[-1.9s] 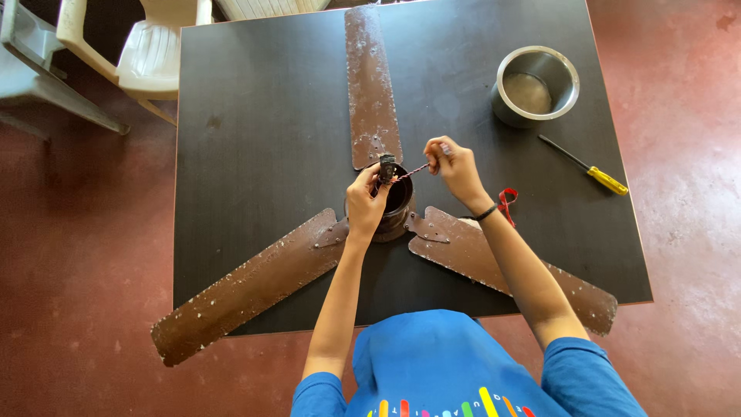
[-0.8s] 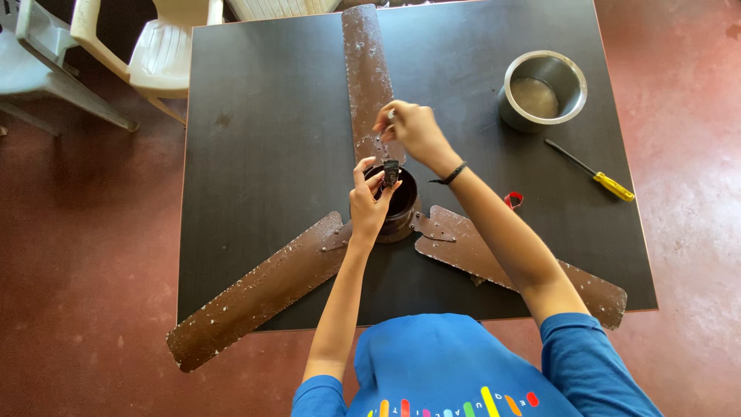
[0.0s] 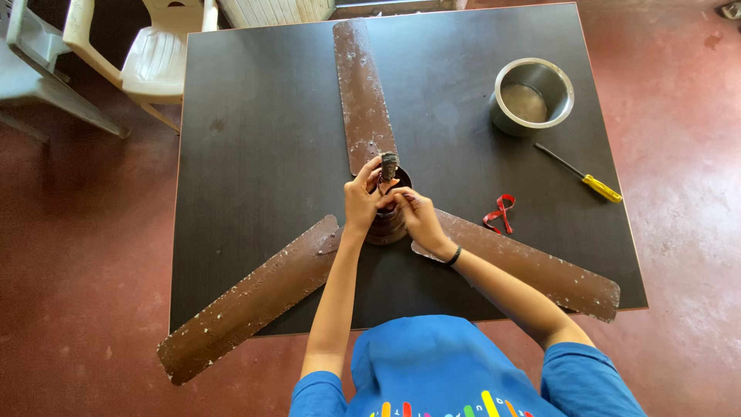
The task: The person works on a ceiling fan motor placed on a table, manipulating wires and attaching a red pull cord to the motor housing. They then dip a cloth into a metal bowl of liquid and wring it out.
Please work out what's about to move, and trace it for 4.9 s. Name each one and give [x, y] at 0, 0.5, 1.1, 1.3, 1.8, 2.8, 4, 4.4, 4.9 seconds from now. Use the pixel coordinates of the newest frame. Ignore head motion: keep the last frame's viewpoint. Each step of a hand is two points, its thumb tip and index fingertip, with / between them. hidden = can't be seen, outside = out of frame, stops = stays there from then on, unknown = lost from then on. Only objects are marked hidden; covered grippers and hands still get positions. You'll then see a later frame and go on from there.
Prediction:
brown three-blade ceiling fan: [388, 218] [391, 212] [390, 211] [389, 210] [390, 214] [393, 213] [396, 206] stops
twisted red and black wire: [387, 190] [406, 173] [383, 156] [379, 163] [385, 167] [397, 176] hidden hidden hidden
left hand: [392, 180]/[382, 156] [393, 179]/[390, 163] [394, 181]/[388, 165] [394, 181]/[388, 167] [393, 181]/[387, 173] [397, 180]/[390, 160] [394, 178]/[380, 163] [391, 176]/[383, 162] [393, 177]/[380, 174]
right hand: [396, 196]/[386, 197] [422, 160]/[412, 164] [375, 148]/[378, 143] [374, 153]/[373, 149] [371, 162]/[368, 157] [404, 176]/[404, 175] [488, 182]/[489, 180] [504, 209]/[510, 205] [502, 209]/[506, 203]

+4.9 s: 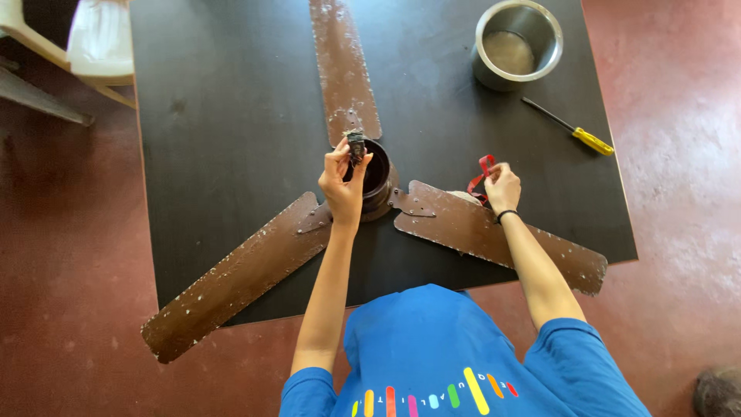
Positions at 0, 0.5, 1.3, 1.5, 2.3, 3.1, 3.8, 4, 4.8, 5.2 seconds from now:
brown three-blade ceiling fan: [372, 185] [373, 188] [369, 195] [369, 197] [373, 197] [370, 201] [368, 203] [371, 205] [371, 198] [373, 198]
red ribbon strip: [480, 177] [395, 180] [375, 195] [376, 196] [368, 167] [363, 175] [359, 178] [363, 175] [363, 169] [374, 169]
left hand: [367, 157]/[352, 155] [367, 158]/[347, 148] [363, 163]/[349, 152] [362, 162]/[351, 151] [366, 164]/[358, 149] [367, 166]/[355, 153] [360, 169]/[353, 148] [361, 179]/[357, 153] [369, 165]/[362, 148] [367, 165]/[360, 150]
right hand: [488, 176]/[491, 169] [406, 171]/[395, 159] [365, 165]/[368, 160] [367, 163]/[369, 157] [377, 163]/[381, 160] [367, 180]/[367, 177] [373, 185]/[368, 178] [367, 181]/[362, 171] [379, 161]/[383, 159] [388, 166]/[383, 161]

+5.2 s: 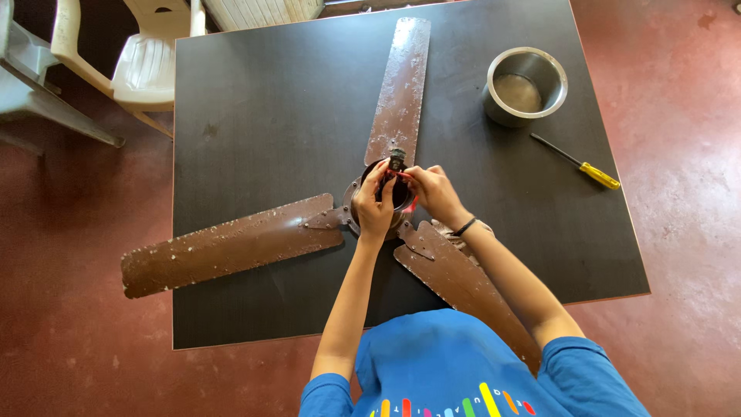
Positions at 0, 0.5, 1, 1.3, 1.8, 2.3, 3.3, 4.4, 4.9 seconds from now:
red ribbon strip: [401, 176] [410, 169] [394, 159] [390, 164] [385, 171] [393, 175] [400, 178] [389, 166] [393, 170]
right hand: [409, 182]/[405, 177] [401, 153]/[396, 149] [395, 152]/[392, 148] [383, 158]/[386, 157] [391, 185]/[382, 169] [400, 182]/[400, 173] [413, 184]/[413, 179] [388, 152]/[387, 147] [388, 179]/[390, 184]

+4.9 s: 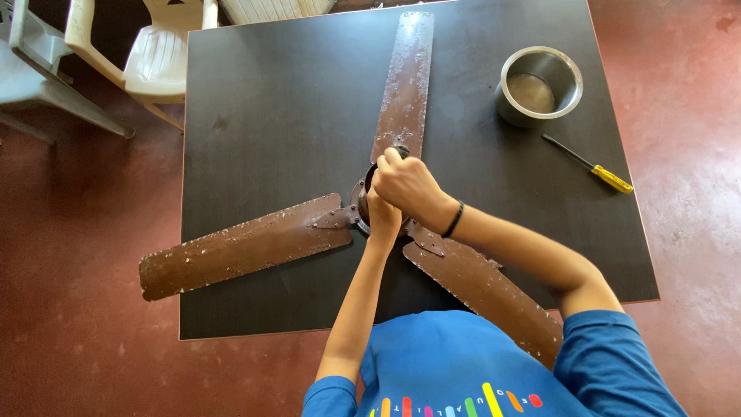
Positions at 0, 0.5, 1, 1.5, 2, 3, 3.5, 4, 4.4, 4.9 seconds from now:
red ribbon strip: [401, 168] [406, 173] [396, 182] [398, 173] [396, 172] [390, 172] [388, 174] [390, 172] [387, 175] [387, 182]
left hand: [399, 179]/[396, 174] [389, 174]/[387, 158] [393, 177]/[391, 160] [394, 176]/[390, 161] [392, 174]/[390, 160] [406, 179]/[386, 156] [400, 176]/[385, 165] [407, 186]/[386, 161] [400, 176]/[383, 173] [377, 171]/[375, 168]
right hand: [395, 177]/[398, 183] [425, 181]/[421, 172] [392, 195]/[408, 170] [409, 177]/[416, 177] [407, 181]/[407, 176] [406, 156]/[403, 151] [392, 153]/[387, 149] [402, 153]/[394, 148] [399, 155]/[393, 150] [386, 160]/[378, 160]

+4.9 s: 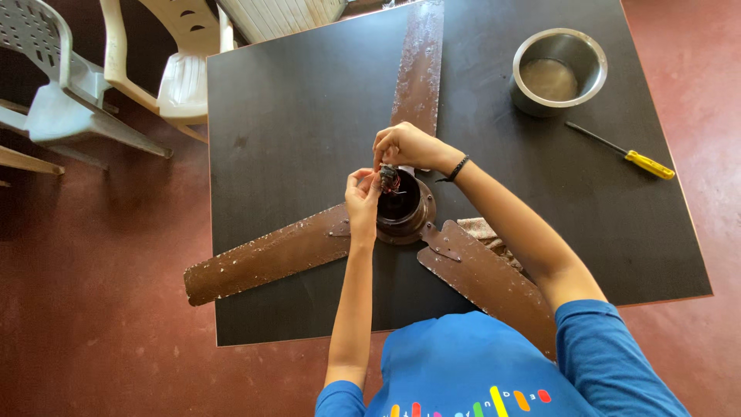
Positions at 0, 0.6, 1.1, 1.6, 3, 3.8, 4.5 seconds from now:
left hand: [378, 175]/[376, 172] [378, 176]/[382, 171] [388, 178]/[388, 183] [397, 184]/[396, 185] [398, 186]/[395, 187] [398, 180]/[389, 162] [400, 184]/[379, 157]
right hand: [384, 164]/[376, 165] [388, 188]/[386, 165] [404, 169]/[397, 154] [399, 168]/[395, 153] [405, 185]/[405, 175] [410, 176]/[409, 171] [450, 168]/[444, 166]

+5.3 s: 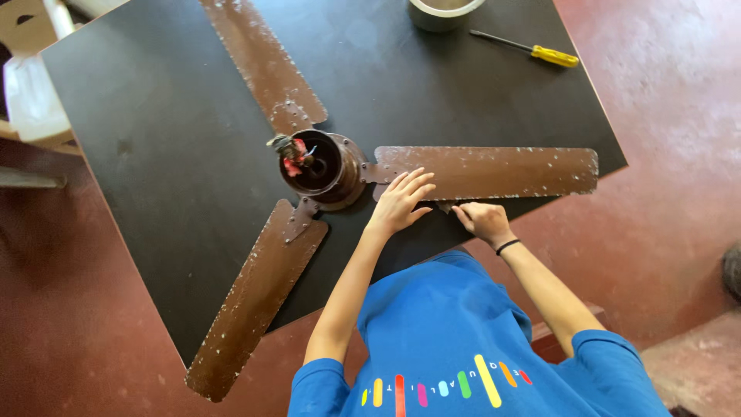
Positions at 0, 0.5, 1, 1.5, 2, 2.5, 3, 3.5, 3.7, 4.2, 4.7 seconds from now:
beige cloth rag: [447, 207] [452, 208] [518, 204] [702, 154] outside outside outside outside outside [576, 15] outside
left hand: [427, 210]/[431, 187] [425, 210]/[440, 182] [426, 198]/[453, 172] [535, 184]/[529, 147] [535, 91]/[534, 97] [492, 70]/[497, 69] [519, 69]/[509, 44] [453, 108]/[448, 103] [454, 114]/[448, 110] [452, 147]/[440, 149] [487, 106]/[462, 100]
right hand: [454, 208]/[463, 210] [455, 204]/[463, 210] [523, 197]/[518, 197] [627, 141]/[616, 138] [557, 98]/[552, 87] [570, 30]/[566, 28] [531, 54]/[516, 33] [500, 12]/[485, 8] [479, 17]/[467, 9] [455, 62]/[441, 56] [464, 84]/[459, 86]

